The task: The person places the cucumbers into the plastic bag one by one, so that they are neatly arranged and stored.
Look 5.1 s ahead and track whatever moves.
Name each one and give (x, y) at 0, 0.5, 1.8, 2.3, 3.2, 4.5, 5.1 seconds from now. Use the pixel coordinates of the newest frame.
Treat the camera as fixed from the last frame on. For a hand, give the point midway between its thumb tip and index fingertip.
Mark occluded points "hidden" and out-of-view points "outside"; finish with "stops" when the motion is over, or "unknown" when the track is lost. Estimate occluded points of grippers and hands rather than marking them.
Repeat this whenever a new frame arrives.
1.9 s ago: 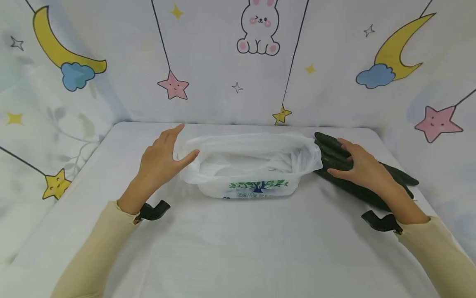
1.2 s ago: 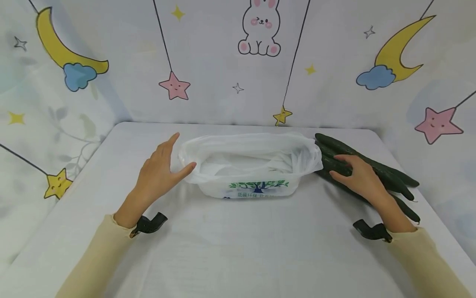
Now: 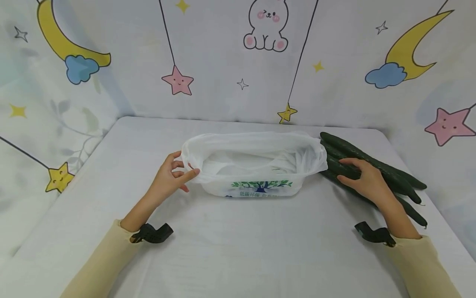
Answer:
long dark green cucumber: (370, 179) (370, 179) (369, 175) (368, 171) (367, 161) (336, 163) (320, 163)
right hand: (341, 169) (347, 171) (351, 168) (357, 164) (360, 155) (325, 160) (309, 162)

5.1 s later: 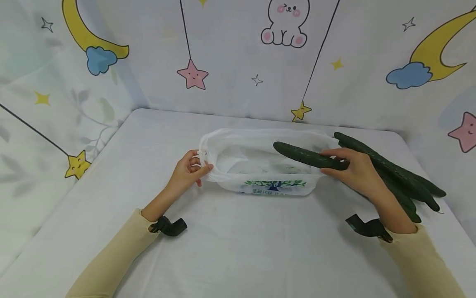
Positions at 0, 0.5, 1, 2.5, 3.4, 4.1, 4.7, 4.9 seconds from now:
long dark green cucumber: (335, 164) (321, 164) (307, 161) (275, 163) (271, 160) (269, 162) (267, 166) (267, 168)
right hand: (324, 162) (310, 164) (297, 162) (265, 165) (259, 164) (258, 167) (255, 170) (256, 171)

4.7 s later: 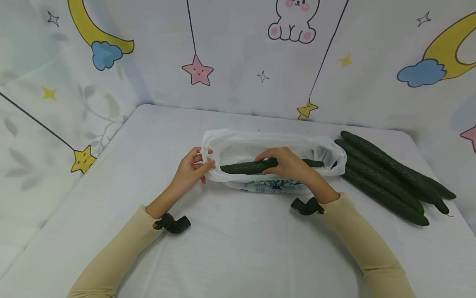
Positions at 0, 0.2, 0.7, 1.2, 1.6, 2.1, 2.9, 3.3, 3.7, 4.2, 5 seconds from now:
right hand: (260, 168) (260, 169) (260, 171) (262, 171) (270, 166) (284, 165) (311, 161) (327, 163) (346, 160) (366, 156) (381, 152)

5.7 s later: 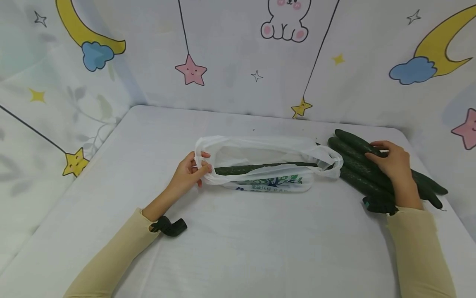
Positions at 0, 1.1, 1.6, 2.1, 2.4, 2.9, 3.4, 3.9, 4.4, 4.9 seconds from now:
long dark green cucumber: (389, 166) (388, 164) (388, 161) (382, 159) (378, 160) (368, 166) (357, 170) (344, 169) (332, 166) (318, 163)
right hand: (373, 147) (375, 148) (374, 147) (367, 147) (363, 149) (352, 160) (341, 167) (327, 167) (316, 165) (301, 163)

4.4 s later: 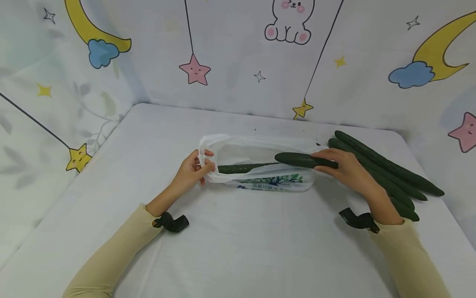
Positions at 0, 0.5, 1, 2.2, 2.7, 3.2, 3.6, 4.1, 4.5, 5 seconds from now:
long dark green cucumber: (333, 165) (319, 162) (308, 162) (287, 159) (277, 158) (271, 157) stops
right hand: (317, 164) (302, 162) (291, 161) (269, 159) (260, 159) (254, 158) stops

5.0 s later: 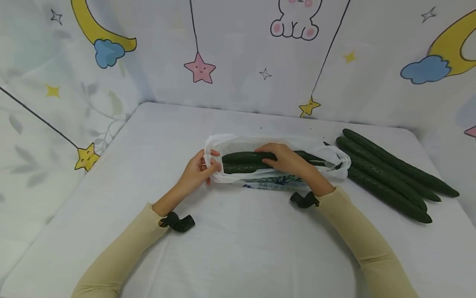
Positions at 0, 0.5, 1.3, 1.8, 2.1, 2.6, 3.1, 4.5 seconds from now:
right hand: (260, 157) (266, 160) (273, 156) (287, 152) (296, 149) (312, 145) (328, 139) (370, 153)

